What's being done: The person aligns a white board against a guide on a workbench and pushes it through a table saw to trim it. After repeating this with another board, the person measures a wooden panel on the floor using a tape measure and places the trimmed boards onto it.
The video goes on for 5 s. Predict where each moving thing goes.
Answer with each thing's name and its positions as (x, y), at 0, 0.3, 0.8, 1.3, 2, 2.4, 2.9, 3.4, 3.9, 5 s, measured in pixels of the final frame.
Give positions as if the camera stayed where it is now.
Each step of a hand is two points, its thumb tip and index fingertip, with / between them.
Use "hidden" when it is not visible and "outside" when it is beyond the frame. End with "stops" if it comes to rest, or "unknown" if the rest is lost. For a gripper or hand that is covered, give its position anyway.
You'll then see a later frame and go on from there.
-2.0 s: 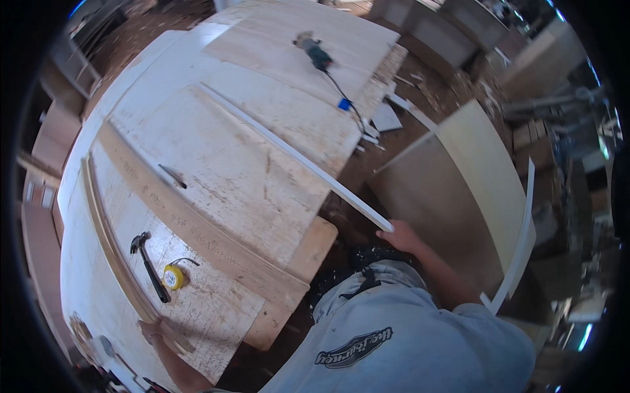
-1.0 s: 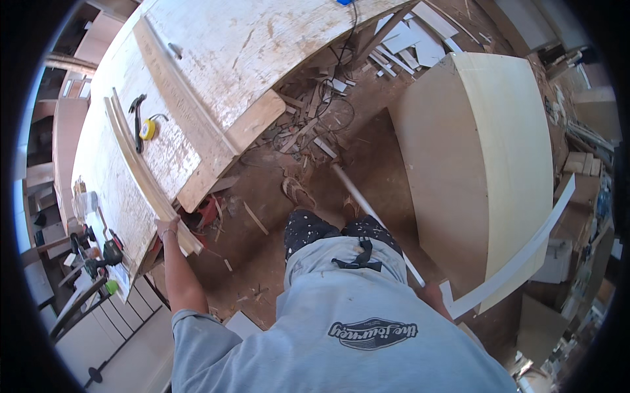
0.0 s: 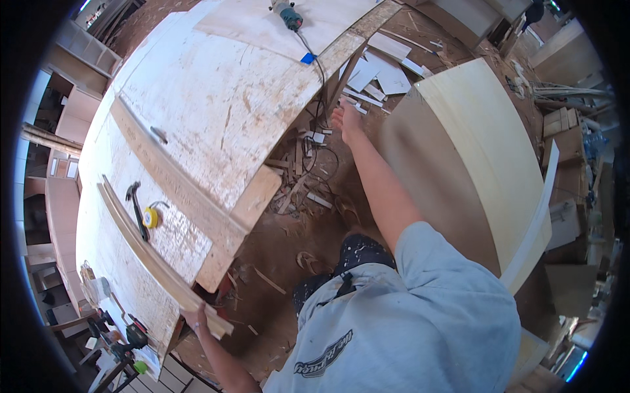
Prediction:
bundle of long wooden strips: (153, 260) (148, 277) (145, 272) (182, 327) (164, 336) (512, 248) (509, 217) (513, 207) (513, 207) (518, 192)
white wooden L-shaped square: (537, 221) (537, 221) (537, 221) (537, 221) (537, 221) (537, 221) (518, 252) (542, 274) (459, 226) (147, 295)
left hand: (202, 304)/(179, 306) (219, 344)/(189, 345) (231, 276)/(198, 283) (231, 307)/(209, 302) (301, 340)/(269, 305) (476, 300)/(470, 278) (487, 264)/(477, 248) (488, 268)/(477, 257) (442, 292)/(427, 271) (368, 269)/(369, 262)
right hand: (343, 98)/(338, 103) (340, 83)/(327, 90) (342, 103)/(334, 111) (215, 341)/(215, 320) (316, 357)/(313, 328) (459, 317)/(478, 287) (494, 292)/(498, 296) (514, 316)/(506, 316) (453, 300)/(451, 296) (496, 268)/(505, 265)

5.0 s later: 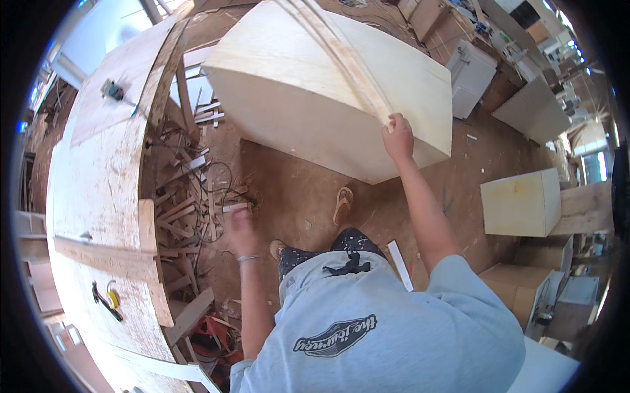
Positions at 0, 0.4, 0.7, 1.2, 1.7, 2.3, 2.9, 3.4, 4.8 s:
bundle of long wooden strips: (340, 54) (352, 60) (375, 52) (364, 54) (351, 56) (312, 94) (347, 96) (385, 99) (350, 103)
left hand: (244, 216)/(241, 209) (364, 157)/(359, 153) (388, 137)/(383, 135) (377, 103)/(372, 101) (336, 67)/(320, 60) (289, 73)/(260, 77) (282, 78)/(256, 79) (383, 89)/(365, 81) (385, 125)/(372, 135)
right hand: (382, 126)/(391, 118) (399, 130)/(402, 108) (426, 108)/(428, 91) (400, 97)/(407, 85) (404, 109)/(412, 103) (406, 136)/(409, 124) (415, 115)/(419, 107) (483, 139)/(480, 138) (433, 97)/(427, 85)

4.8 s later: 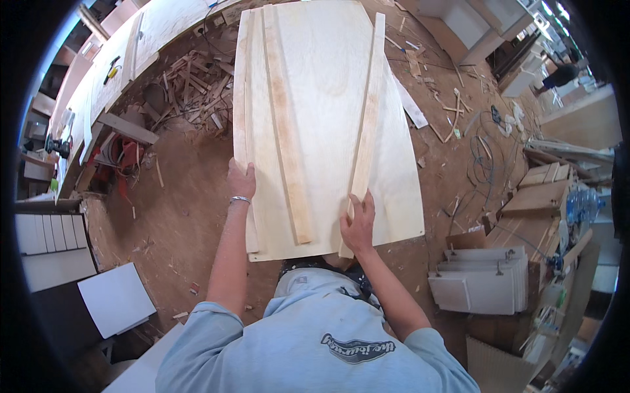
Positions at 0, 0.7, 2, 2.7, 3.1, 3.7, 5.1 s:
yellow tape measure: (112, 73) (112, 73) (112, 73) (112, 73) (112, 73) (112, 73) (111, 138)
left hand: (252, 163)/(233, 156) (223, 224)/(216, 224) (192, 294)/(194, 290) (136, 246)/(141, 248) (116, 184)/(121, 187) (113, 227)/(117, 229) (115, 137)/(118, 135)
right hand: (347, 215)/(353, 195) (385, 202)/(388, 182) (312, 189)/(311, 182) (110, 221)/(114, 217) (101, 190)/(101, 188) (114, 79)/(114, 70) (108, 138)/(118, 137)

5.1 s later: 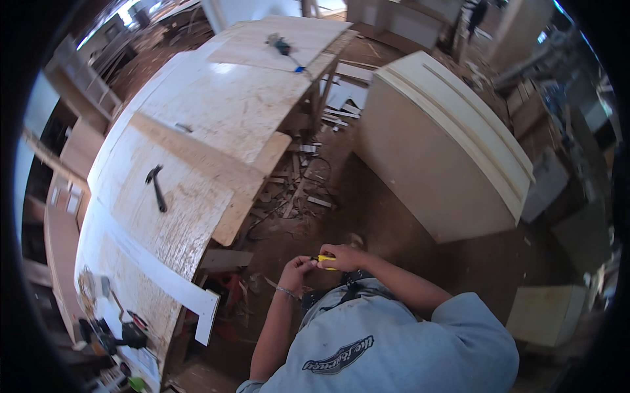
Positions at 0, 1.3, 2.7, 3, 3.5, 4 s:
yellow tape measure: (326, 261) (501, 182) (524, 224) stops
left hand: (310, 261)/(309, 258) (395, 85)/(392, 87) (499, 184)/(499, 181) (497, 186)/(498, 184) (494, 184)/(496, 173) (447, 134)/(435, 131)
right hand: (319, 265)/(323, 256) (497, 180)/(496, 180) (522, 225)/(518, 222) stops

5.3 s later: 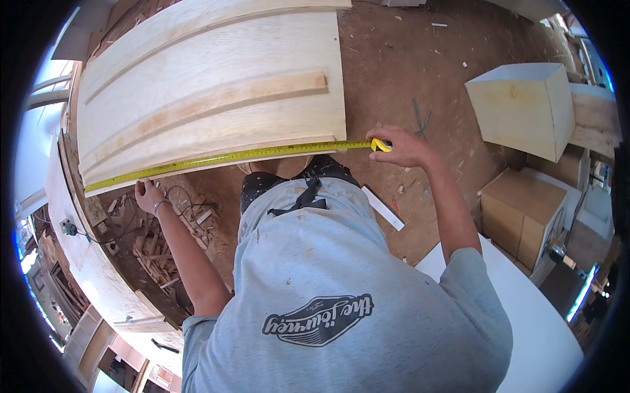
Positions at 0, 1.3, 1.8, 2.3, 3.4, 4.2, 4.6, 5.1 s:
bundle of long wooden strips: (202, 106) (202, 106) (196, 120) (207, 108) (216, 80) (291, 105) (259, 32) outside
yellow tape measure: (380, 145) (345, 142) (240, 76) (231, 68) (294, 35) (320, 54) outside outside
left hand: (146, 178)/(139, 179) (152, 170)/(150, 176) (184, 146)/(166, 164) (184, 121)/(160, 145) (234, 67)/(207, 96) (243, 54)/(221, 73) (269, 8)/(235, 32) outside
right hand: (374, 158)/(371, 138) (333, 152)/(330, 120) (238, 94)/(229, 66) (234, 97)/(233, 81) (279, 45)/(275, 36) (305, 55)/(299, 50) (399, 1)/outside outside

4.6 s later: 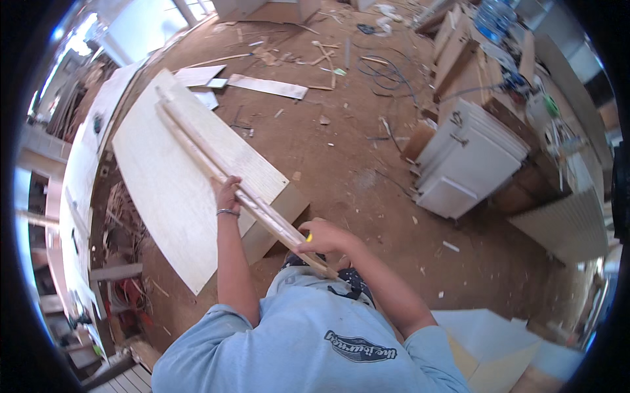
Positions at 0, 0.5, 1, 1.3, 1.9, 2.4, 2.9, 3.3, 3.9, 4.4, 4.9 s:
bundle of long wooden strips: (236, 189) (252, 128) (228, 59) (203, 72) (234, 106) (203, 93) (204, 85) (207, 88) (166, 140) (158, 148) (158, 148)
yellow tape measure: (309, 238) (326, 161) (297, 56) (310, 36) (253, 22) (213, 27) (206, 31) (208, 29) (213, 21) (189, 32) (186, 37)
left hand: (231, 191)/(211, 186) (260, 104)/(244, 105) (236, 30)/(213, 38) (216, 48)/(201, 51) (225, 62)/(219, 75) (188, 56)/(182, 68) (185, 47)/(187, 54) (185, 52)/(184, 62) (152, 95)/(143, 103) (187, 70)/(189, 76) (173, 84)/(175, 89)
right hand: (294, 263)/(298, 243) (323, 175)/(320, 160) (290, 60)/(289, 59) (300, 37)/(300, 39) (245, 25)/(248, 27) (206, 31)/(211, 32) (200, 37)/(205, 37) (202, 35)/(207, 35) (206, 29)/(212, 29) (185, 35)/(188, 35) (186, 39)/(186, 39)

